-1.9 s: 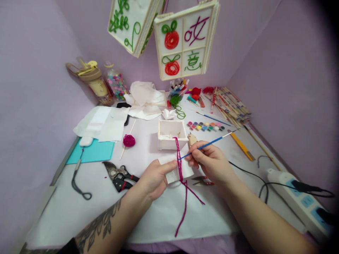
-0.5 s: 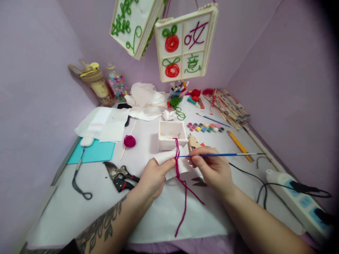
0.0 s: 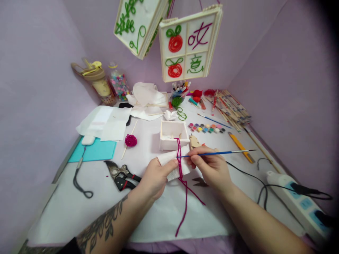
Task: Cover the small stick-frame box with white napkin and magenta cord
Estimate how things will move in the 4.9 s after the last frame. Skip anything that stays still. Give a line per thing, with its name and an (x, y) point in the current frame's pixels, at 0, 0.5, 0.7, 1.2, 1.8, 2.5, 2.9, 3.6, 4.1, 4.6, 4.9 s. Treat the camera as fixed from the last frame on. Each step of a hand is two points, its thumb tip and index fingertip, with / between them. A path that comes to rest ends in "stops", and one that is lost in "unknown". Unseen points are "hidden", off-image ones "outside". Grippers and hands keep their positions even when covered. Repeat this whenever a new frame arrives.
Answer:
white napkin piece: (174, 163) (174, 162) (174, 161) (175, 162) (173, 159) (179, 145) (186, 142) (175, 150) (175, 150) (178, 148) (175, 151)
magenta cord: (181, 175) (180, 175) (181, 175) (180, 175) (177, 175) (197, 167) (198, 163) (187, 164) (190, 160) stops
blue paintbrush: (215, 153) (214, 161) (207, 166) (219, 155) (217, 166) (205, 139) (205, 133) (198, 153) (201, 149) (202, 147) (196, 152)
left hand: (183, 159)/(185, 151) (183, 162)/(181, 157) (183, 162)/(182, 157) (182, 159)/(183, 151) (177, 155)/(177, 148) (178, 164)/(181, 151) (186, 151)/(187, 150) (172, 156)/(174, 157) (182, 154)/(178, 148) (173, 157)/(170, 155) (172, 154)/(171, 158)
right hand: (191, 155)/(189, 159) (190, 159)/(187, 161) (189, 162)/(185, 164) (193, 156)/(190, 159) (202, 161)/(193, 158) (189, 148)/(187, 148) (188, 146)/(186, 147) (192, 154)/(184, 151) (194, 153)/(186, 148) (196, 152)/(190, 149) (191, 153)/(185, 147)

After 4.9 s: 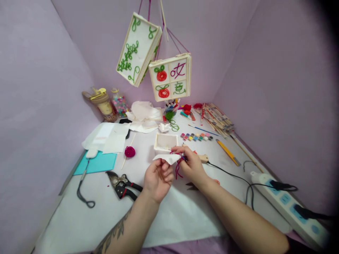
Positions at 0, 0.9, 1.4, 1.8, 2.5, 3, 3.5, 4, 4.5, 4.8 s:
white napkin piece: (167, 158) (165, 161) (168, 165) (166, 160) stops
magenta cord: (179, 164) (175, 168) (177, 166) (172, 169) (172, 170) (173, 170) (173, 170) (171, 170) stops
blue paintbrush: (185, 158) (198, 153) (206, 150) (205, 153) (197, 148) (197, 150) (182, 156) (180, 155) (198, 155) (197, 157)
right hand: (181, 159)/(176, 154) (181, 160)/(174, 158) (192, 153)/(186, 151) (191, 150)/(186, 155) (184, 152)/(184, 154) (184, 154)/(183, 157) (174, 162)/(176, 164) (177, 159)/(174, 164) (178, 158)/(179, 158) (177, 158)/(177, 159)

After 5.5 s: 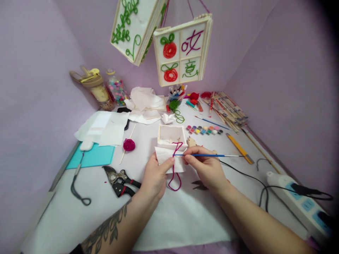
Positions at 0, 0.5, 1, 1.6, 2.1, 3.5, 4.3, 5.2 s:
white napkin piece: (170, 158) (169, 158) (168, 156) (170, 156) (169, 151) (176, 149) (177, 143) (173, 144)
magenta cord: (173, 168) (171, 168) (171, 167) (172, 165) (176, 164) (189, 156) (186, 153) (170, 169)
blue paintbrush: (209, 155) (209, 156) (209, 160) (207, 159) (182, 166) (199, 138) (202, 134) (201, 135)
left hand: (177, 156)/(172, 146) (175, 154)/(174, 149) (175, 154)/(172, 150) (178, 154)/(173, 150) (173, 158)/(172, 148) (175, 155)/(179, 159) (175, 152)/(177, 153) (166, 168)/(160, 163)
right hand: (185, 155)/(184, 156) (184, 155)/(184, 156) (184, 157)/(183, 160) (184, 157)/(183, 160) (180, 168)/(176, 157) (185, 150)/(181, 154) (186, 144)/(185, 151) (186, 146)/(182, 146)

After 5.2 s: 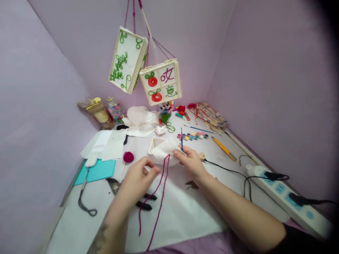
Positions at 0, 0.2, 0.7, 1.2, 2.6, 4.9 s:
white napkin piece: (165, 151) (167, 152) (163, 158) (163, 160) (164, 171) (145, 154)
magenta cord: (165, 173) (166, 164) (154, 169) hidden (161, 192) (145, 187)
blue paintbrush: (182, 141) (182, 143) (177, 144) (174, 143) (206, 154) (206, 154)
small stick-frame box: (159, 147) (159, 147) (159, 147) (159, 147) (160, 154) (148, 113)
left hand: (158, 170)/(154, 168) (169, 170)/(162, 164) (158, 149)/(158, 149) unknown
right hand: (174, 151)/(172, 152) (174, 156)/(172, 155) (170, 153)/(169, 155) (170, 152)/(171, 153) (195, 158)/(186, 156) (148, 144)/(143, 131)

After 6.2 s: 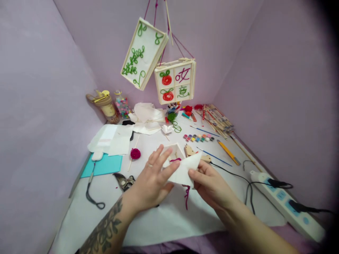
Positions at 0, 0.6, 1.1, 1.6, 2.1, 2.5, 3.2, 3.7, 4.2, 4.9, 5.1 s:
white napkin piece: (185, 171) (170, 136) (167, 132) (161, 137) (157, 135) (158, 138) (162, 141) stops
magenta cord: (188, 191) (157, 146) (158, 145) (152, 145) (148, 141) (151, 136) (153, 137) stops
beige hot glue gun: (194, 155) (193, 156) (217, 145) (191, 164) (176, 159) (172, 155) (171, 152) (171, 151) (171, 153) (171, 156) (172, 158)
left hand: (166, 178)/(178, 161) (171, 135)/(170, 147) (163, 131)/(160, 134) (159, 134)/(158, 130) (152, 129)/(154, 130) (152, 128)/(153, 128) (156, 129)/(159, 129) stops
right hand: (187, 171)/(183, 162) (199, 163)/(195, 153) (212, 157)/(209, 149) (183, 173)/(185, 168) (172, 165)/(178, 166) (169, 161)/(170, 160) (168, 158)/(172, 159) (168, 157)/(169, 158) (168, 159)/(172, 161) (169, 162)/(166, 160) (170, 164)/(170, 164)

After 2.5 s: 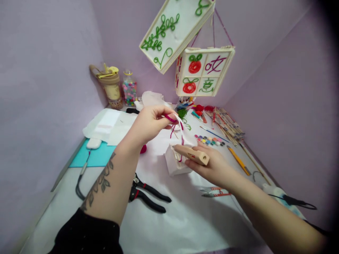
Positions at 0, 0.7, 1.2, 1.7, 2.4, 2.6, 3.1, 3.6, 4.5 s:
white napkin piece: (183, 131) (189, 135) stops
magenta cord: (177, 127) (181, 128) (181, 127) (181, 127) (182, 129) (182, 129) (183, 132) (183, 134) (183, 137)
beige hot glue gun: (192, 155) (191, 151) (190, 150) (190, 152) (192, 155) (193, 157) (196, 164) (201, 170) (203, 180)
left hand: (179, 116)/(177, 118) (182, 119)/(184, 120) (181, 120)/(184, 120) (181, 120)/(184, 120) (181, 120)/(184, 119) (181, 121)/(184, 120) (181, 122)/(185, 120) stops
right hand: (187, 161)/(187, 160) (186, 157)/(187, 159) (185, 156)/(184, 157) (185, 158)/(188, 161) (187, 162)/(181, 159) (188, 164)/(186, 164) (191, 172)/(194, 174) (194, 178)/(202, 181) (195, 183)/(204, 190)

